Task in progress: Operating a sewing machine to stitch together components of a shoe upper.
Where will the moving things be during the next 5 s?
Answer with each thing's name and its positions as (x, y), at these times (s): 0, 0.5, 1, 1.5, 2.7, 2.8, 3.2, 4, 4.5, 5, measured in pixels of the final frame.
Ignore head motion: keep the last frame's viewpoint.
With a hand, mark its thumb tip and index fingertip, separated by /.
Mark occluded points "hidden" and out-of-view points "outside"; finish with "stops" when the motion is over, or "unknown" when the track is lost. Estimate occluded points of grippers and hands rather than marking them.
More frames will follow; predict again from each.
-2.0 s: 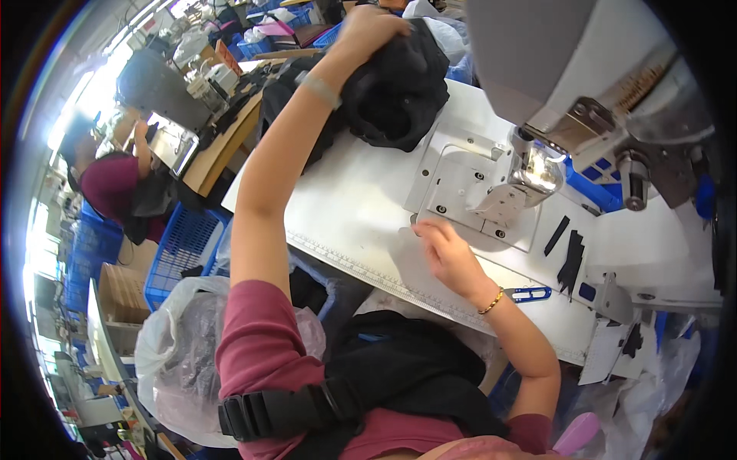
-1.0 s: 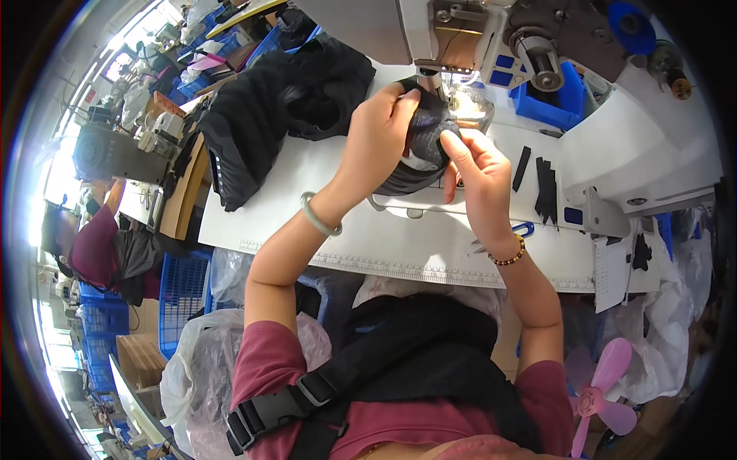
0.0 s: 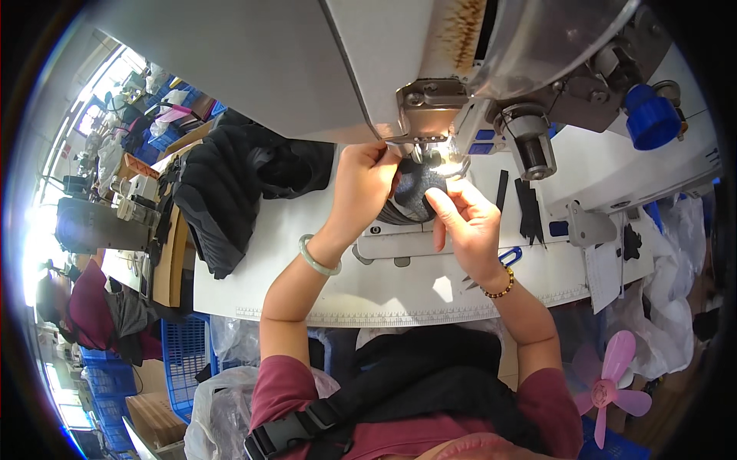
black shoe upper: (412, 195) (404, 198) (394, 196) (394, 196) (394, 196) (394, 196) (394, 196) (394, 196) (394, 196) (395, 209)
black webbing strip: hidden hidden (519, 190) (452, 238) (468, 253) (467, 252) (463, 253) (454, 256) (413, 214) (413, 172)
left hand: (399, 141)/(404, 163) (389, 172)/(379, 168) (405, 266)/(405, 272) (451, 229)/(456, 228) (462, 255)/(465, 240) (461, 255)/(465, 241) (458, 251)/(460, 241) (440, 255)/(435, 252) (408, 217)/(406, 212) (399, 169)/(402, 178)
right hand: (429, 197)/(428, 201) (504, 211)/(507, 203) (493, 203)/(502, 205) (454, 271)/(461, 266) (479, 255)/(477, 247) (477, 253)/(477, 247) (467, 252)/(475, 246) (462, 265)/(460, 241) (448, 235)/(460, 207) (431, 189)/(453, 200)

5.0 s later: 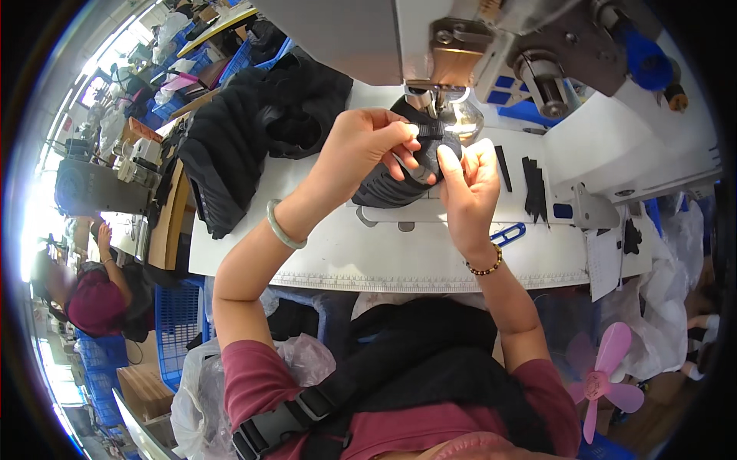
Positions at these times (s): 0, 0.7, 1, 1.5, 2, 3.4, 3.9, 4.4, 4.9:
black shoe upper: (405, 167) (411, 159) (412, 160) (410, 163) (406, 176) (320, 228) (323, 190) (321, 192) (344, 207)
left hand: (412, 126)/(414, 137) (416, 129)/(413, 142) (422, 129)/(410, 142) (423, 128)/(419, 138) (422, 122)/(421, 129) (296, 228)/(321, 178) (314, 200)/(321, 145) (311, 179)/(307, 154) (330, 210)/(322, 177)
right hand: (443, 149)/(463, 163) (441, 163)/(445, 136) (440, 162)/(446, 135) (438, 164)/(441, 138) (435, 163)/(441, 141) (356, 252)/(337, 202) (354, 198)/(340, 151) (366, 221)/(346, 217) (346, 221)/(342, 187)

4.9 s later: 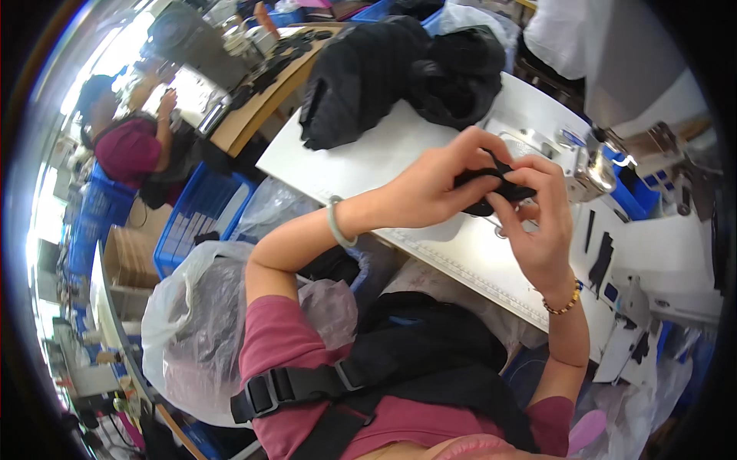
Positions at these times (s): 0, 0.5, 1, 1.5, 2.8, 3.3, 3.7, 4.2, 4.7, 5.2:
black shoe upper: (489, 186) (411, 188) (313, 125) (342, 97) hidden hidden hidden hidden hidden hidden
black shoe upper: hidden hidden hidden hidden (456, 88) (539, 188) (557, 204) (563, 192) (552, 163) (567, 182)
left hand: (486, 181)/(497, 150) (392, 150)/(406, 154) (284, 106)/(288, 107) (322, 36)/(318, 33) (417, 67)/(432, 59) (485, 138)/(504, 141) (526, 186)/(507, 167) (532, 193)/(515, 202) (539, 159)/(525, 166) (569, 138)/(563, 149)
right hand: (493, 199)/(513, 169) (393, 257)/(394, 243) (296, 186)/(291, 169) (310, 199)/(309, 190) (453, 212)/(466, 163) (526, 222)/(499, 224) (551, 219)/(534, 221) (539, 219)/(530, 230) (548, 202)/(541, 218) (583, 188)/(567, 193)

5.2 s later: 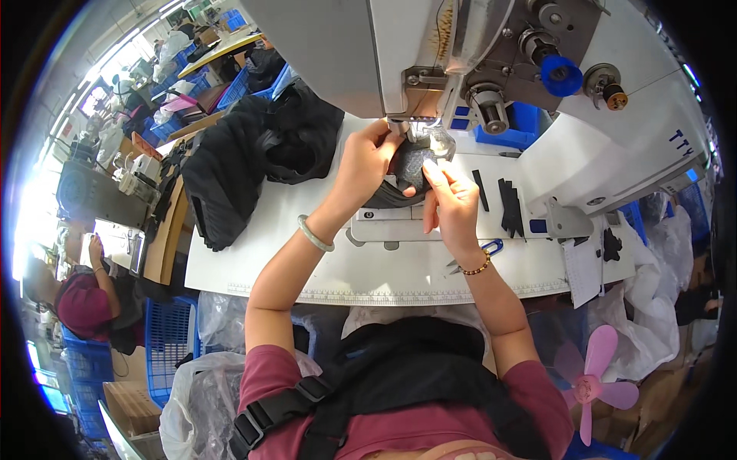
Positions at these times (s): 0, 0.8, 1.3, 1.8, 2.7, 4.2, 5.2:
black shoe upper: (403, 176) (400, 176) (395, 184) (401, 185) (387, 191) stops
black webbing strip: (480, 190) (480, 190) (480, 190) (480, 190) (480, 190) (480, 184) (432, 269)
left hand: (396, 132)/(397, 144) (387, 150)/(394, 150) (403, 139)/(398, 157) (388, 151)/(394, 146) (298, 318)/(312, 302) outside (416, 262)/(430, 245)
right hand: (428, 168)/(416, 182) (420, 181)/(412, 187) (348, 294)/(343, 278) outside/(251, 459) (502, 217)/(496, 210) (485, 194)/(491, 189) (441, 269)/(437, 269)

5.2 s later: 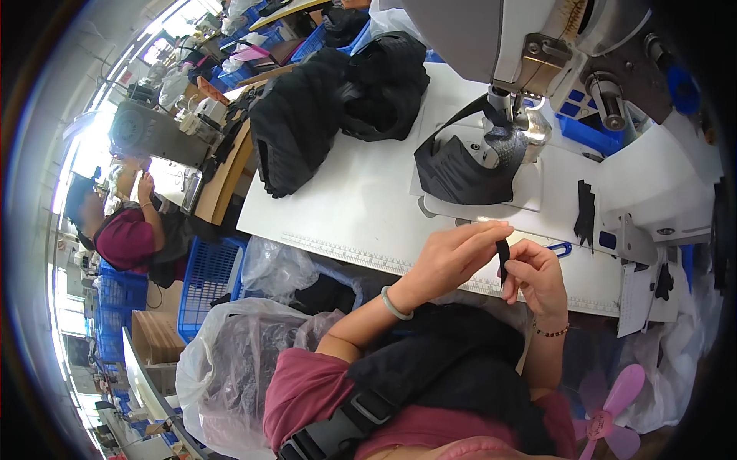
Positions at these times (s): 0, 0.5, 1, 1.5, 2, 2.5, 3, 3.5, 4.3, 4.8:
black webbing strip: (503, 259) (496, 240) (489, 229) (483, 220) (483, 224) (483, 227) (493, 222) (500, 235) (501, 239) (453, 188)
left hand: (487, 247)/(506, 232) (483, 233)/(494, 219) (477, 222)/(484, 209) (478, 215)/(481, 202) (477, 224)/(483, 210) (477, 220)/(482, 212) (485, 217)/(486, 214) (490, 237)/(488, 235) (488, 238)/(487, 240) (445, 195)/(447, 193)
right hand: (510, 261)/(506, 259) (501, 241)/(500, 233) (494, 231)/(494, 222) (492, 225)/(493, 217) (491, 225)/(492, 220) (488, 221)/(498, 222) (496, 219)/(495, 219) (501, 233)/(503, 231) (494, 250)/(498, 233) (503, 198)/(520, 182)

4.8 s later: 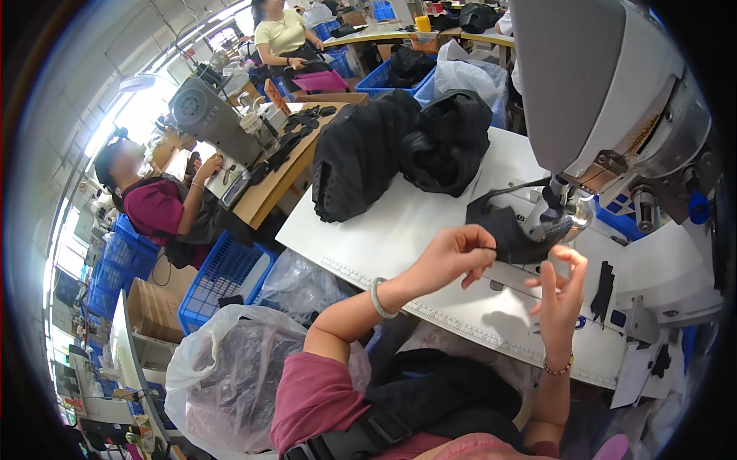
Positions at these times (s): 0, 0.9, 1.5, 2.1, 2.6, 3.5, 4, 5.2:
black shoe upper: (515, 230) (518, 228) (527, 225) (516, 240) (516, 241) (514, 242) (515, 241) (521, 253)
black webbing strip: (497, 252) (519, 180) (524, 200) (539, 218) (549, 210) (552, 209) (552, 210) hidden
left hand: (492, 257)/(493, 256) (504, 174)/(520, 177) (508, 197)/(517, 195) (532, 214)/(529, 210) (541, 203)/(536, 214) (546, 204)/(544, 209) (547, 204)/(544, 209) (555, 185)/(553, 193)
right hand: (539, 268)/(556, 257) (567, 223)/(566, 228) (551, 229)/(563, 239) (549, 233)/(563, 241) (549, 238)/(561, 223) (549, 238)/(560, 221) (549, 237)/(561, 220) (564, 230)/(578, 235)

